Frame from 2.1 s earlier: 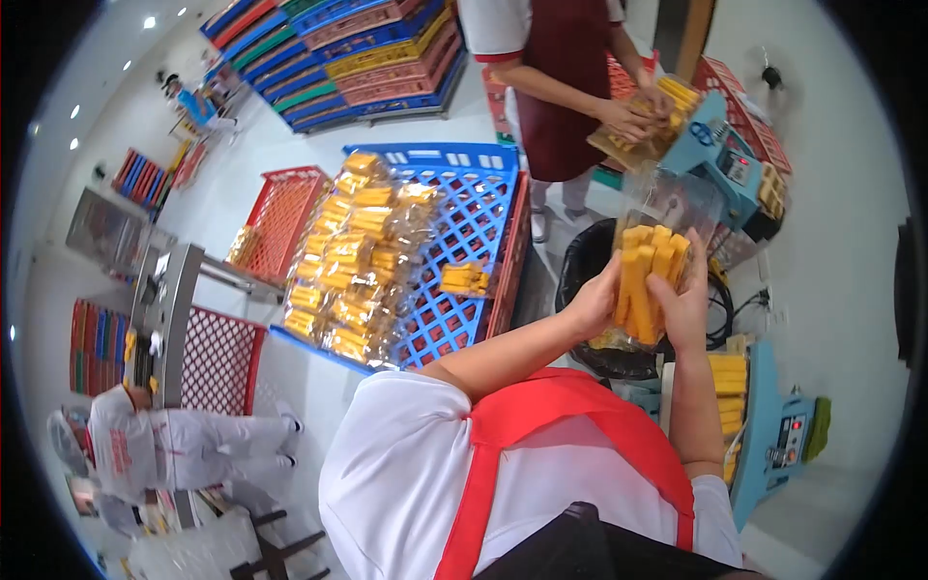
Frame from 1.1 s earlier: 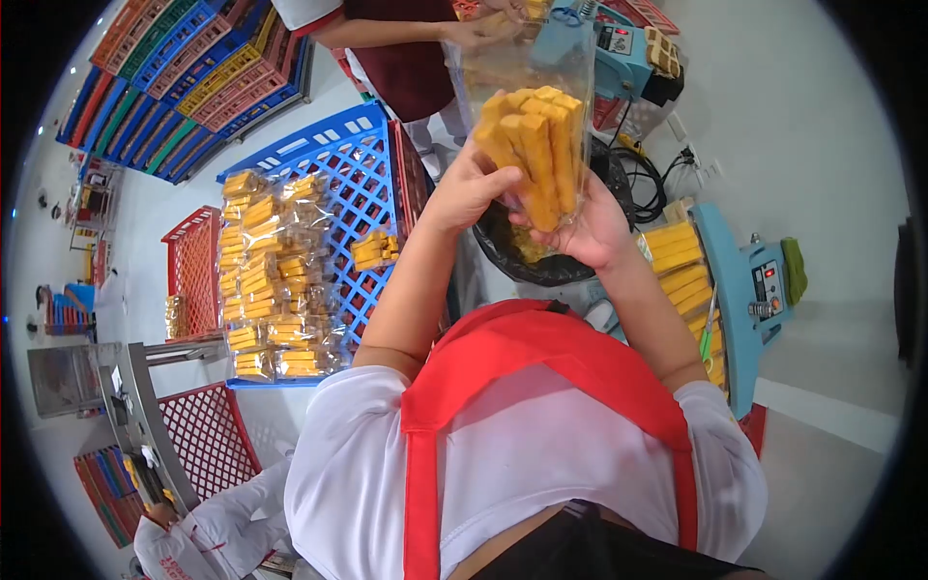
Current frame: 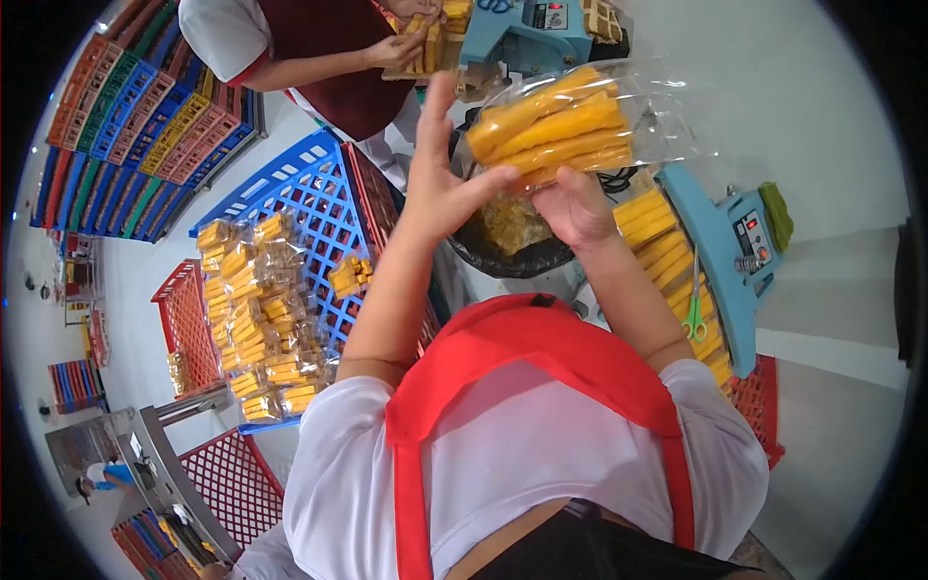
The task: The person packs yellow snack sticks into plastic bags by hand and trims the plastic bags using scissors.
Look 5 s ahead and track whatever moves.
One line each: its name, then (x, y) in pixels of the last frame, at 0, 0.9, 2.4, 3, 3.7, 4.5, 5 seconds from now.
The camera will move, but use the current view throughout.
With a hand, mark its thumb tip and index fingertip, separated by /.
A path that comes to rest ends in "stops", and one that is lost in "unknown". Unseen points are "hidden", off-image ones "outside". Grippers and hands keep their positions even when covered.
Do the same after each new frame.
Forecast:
clear bag of yellow snack sticks: (558, 130) (457, 125) (499, 152) (437, 146) (478, 159) (519, 140) (541, 154)
left hand: (511, 175)/(457, 82) (404, 128)/(437, 100) (414, 143)/(456, 108) (347, 153)/(404, 90) (394, 148)/(445, 103) (441, 146)/(483, 141) (547, 199)/(491, 113)
right hand: (561, 172)/(542, 118) (615, 230)/(597, 201) (580, 198)/(566, 169) (534, 230)/(529, 186) (533, 213)/(529, 176) (536, 104)/(544, 99) (536, 115)/(551, 119)

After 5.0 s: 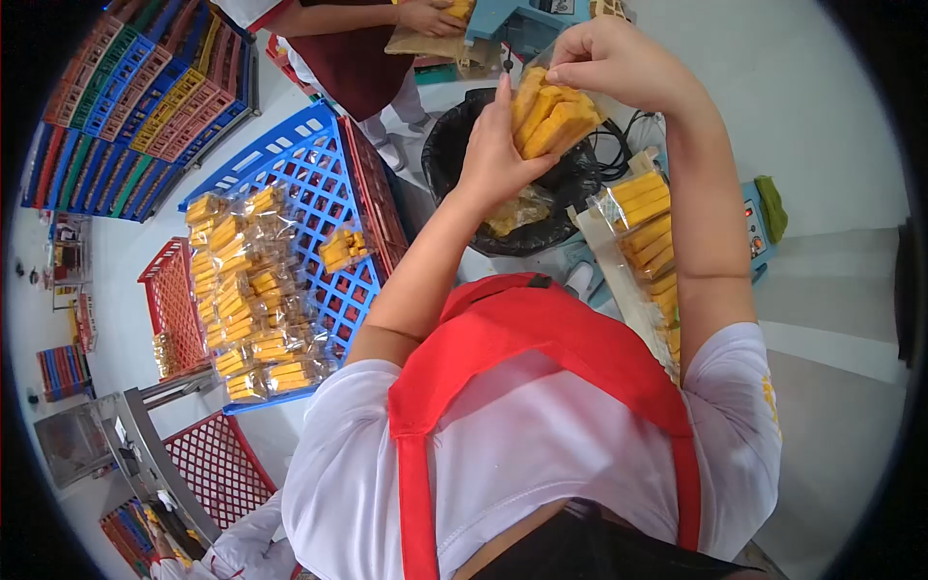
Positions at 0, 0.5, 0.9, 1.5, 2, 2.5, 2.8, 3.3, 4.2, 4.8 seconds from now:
clear bag of yellow snack sticks: (552, 116) (482, 107) (472, 110) (492, 96) (506, 76) (492, 96) (516, 80) (520, 131) (351, 109) (368, 110)
left hand: (554, 165)/(503, 77) (501, 146)/(482, 88) (427, 122)/(449, 64) (477, 110)/(466, 58) (452, 76)/(470, 36) (480, 128)/(445, 31) (487, 107)/(432, 43) (489, 183)/(484, 80) (295, 125)/(329, 80) (316, 135)/(352, 78)
right hand: (553, 74)/(566, 81) (557, 112)/(496, 123) (558, 116)/(493, 133) (574, 111)/(515, 112) (580, 101)/(522, 100) (540, 108)/(487, 115) (562, 98)/(512, 84) (505, 191)/(494, 135) (527, 151)/(516, 130) (485, 169)/(486, 129)

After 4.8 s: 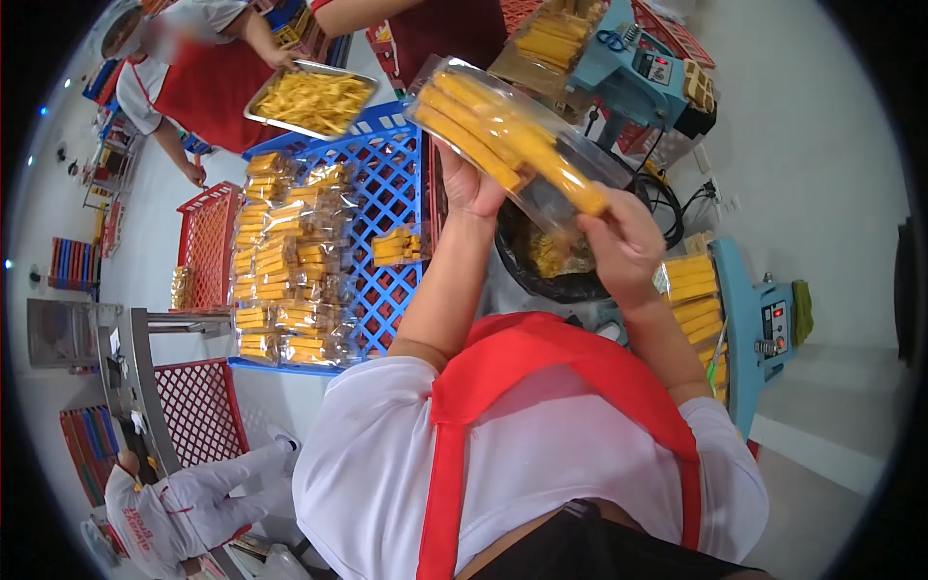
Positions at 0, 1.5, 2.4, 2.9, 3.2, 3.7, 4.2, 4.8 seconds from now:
clear bag of yellow snack sticks: (490, 133) (537, 155) (654, 177) (603, 123) (608, 134) (619, 169) (598, 190) (563, 231)
left hand: (433, 138)/(476, 96) (477, 159)/(533, 104) (590, 176)/(540, 118) (611, 169)/(566, 87) (612, 176)/(590, 111) (578, 147)/(625, 148) (579, 162)/(619, 165) (521, 212)/(558, 211)
right hand: (580, 221)/(592, 188) (592, 244)/(608, 194) (654, 84)/(658, 89) (726, 48)/(716, 34) (661, 102)/(645, 65) (613, 79)/(580, 72) (582, 127)/(559, 132) (583, 107)/(568, 93)

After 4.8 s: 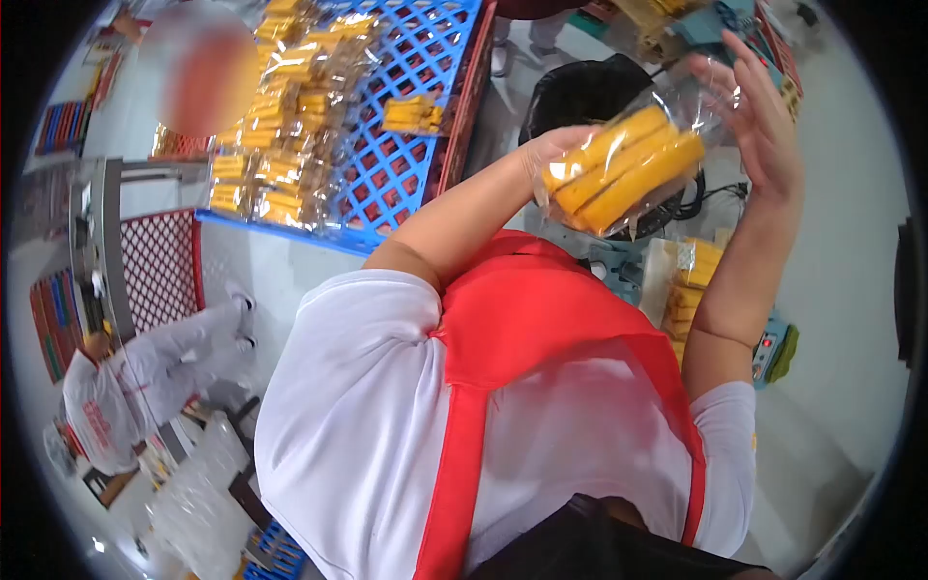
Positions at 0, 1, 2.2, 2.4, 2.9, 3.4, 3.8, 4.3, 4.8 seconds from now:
clear bag of yellow snack sticks: (626, 167) (408, 146) (401, 151) stops
clear bag of yellow snack sticks: hidden hidden (431, 82) (564, 89) (717, 101) (698, 95) (708, 72) (698, 70) (716, 89)
left hand: (599, 127)/(636, 145) (379, 152)/(398, 141) (319, 34)/(351, 29) outside (706, 142)/(736, 34) (725, 146)/(706, 16) (743, 130)/(690, 2) (701, 111)/(710, 41) (737, 178)/(721, 33)
right hand: (737, 68)/(714, 41) (418, 184)/(415, 188) (533, 76)/(510, 77) (611, 91)/(558, 79) (715, 121)/(673, 76) (722, 136)/(677, 100) (756, 145)/(728, 100) (763, 152)/(713, 95) (733, 155)/(691, 112)

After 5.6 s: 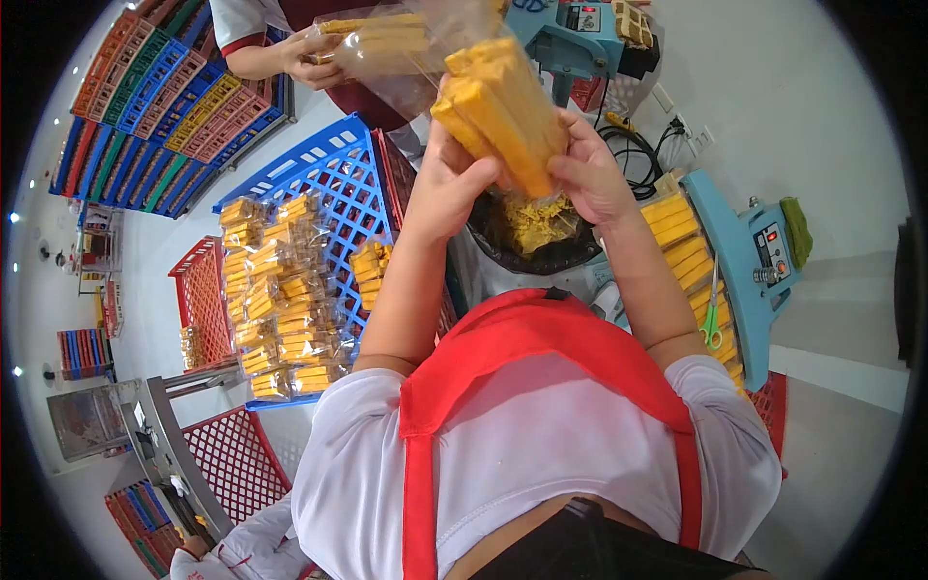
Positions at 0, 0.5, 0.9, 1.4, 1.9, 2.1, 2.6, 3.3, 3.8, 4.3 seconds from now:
clear bag of yellow snack sticks: (497, 113) (553, 175) (548, 181) (487, 217) (402, 228) (338, 200) (368, 231) stops
clear bag of yellow snack sticks: hidden hidden hidden hidden hidden hidden (284, 315) (253, 281) (382, 165) (412, 109)
left hand: (503, 157)/(462, 82) (489, 154)/(547, 146) (520, 187)/(538, 164) (472, 190)/(505, 182) (388, 260)/(402, 248) (355, 301)/(358, 297) (316, 296)/(299, 292) (220, 294)/(227, 282) (251, 149)/(293, 109) (394, 130)/(412, 107)
right hand: (559, 151)/(539, 109) (541, 125)/(511, 137) (559, 140)/(523, 145) (526, 115)/(482, 122) (349, 201)/(350, 199) (320, 207)/(315, 209) (394, 221)/(396, 225) (385, 203)/(382, 195) (429, 138)/(386, 159) (450, 123)/(430, 118)

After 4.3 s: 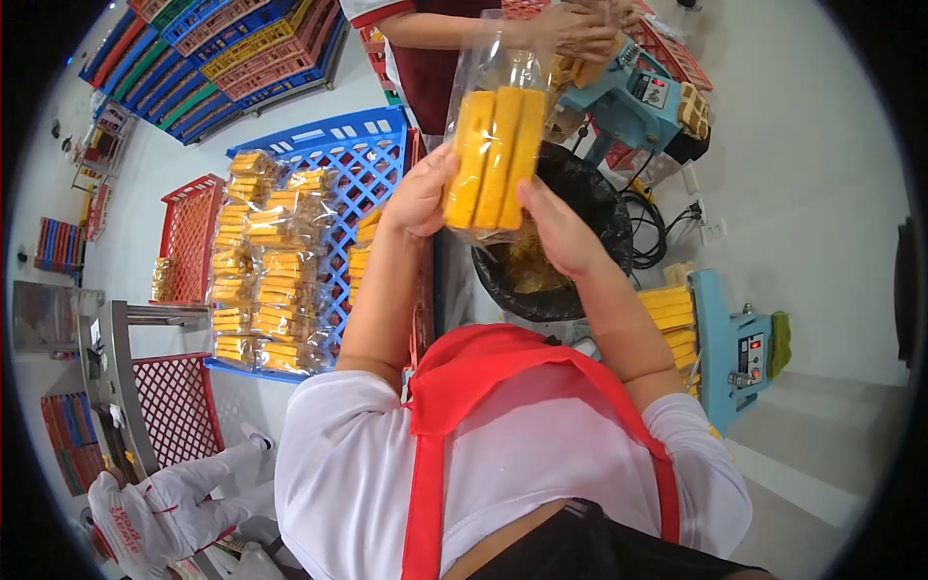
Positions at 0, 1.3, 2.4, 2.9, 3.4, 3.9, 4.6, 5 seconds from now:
clear bag of yellow snack sticks: (494, 152) (485, 141) (485, 169) (501, 178) (641, 231) (699, 335) (697, 340) (702, 350)
left hand: (461, 159)/(481, 139) (442, 127)/(467, 100) unknown
right hand: (524, 178)/(498, 159) (599, 184)/(582, 150) (595, 244)/(628, 218) (577, 239)/(589, 217) (666, 293)/(703, 249) (714, 362)/(731, 329) (724, 347)/(726, 339) (748, 371)/(753, 364)

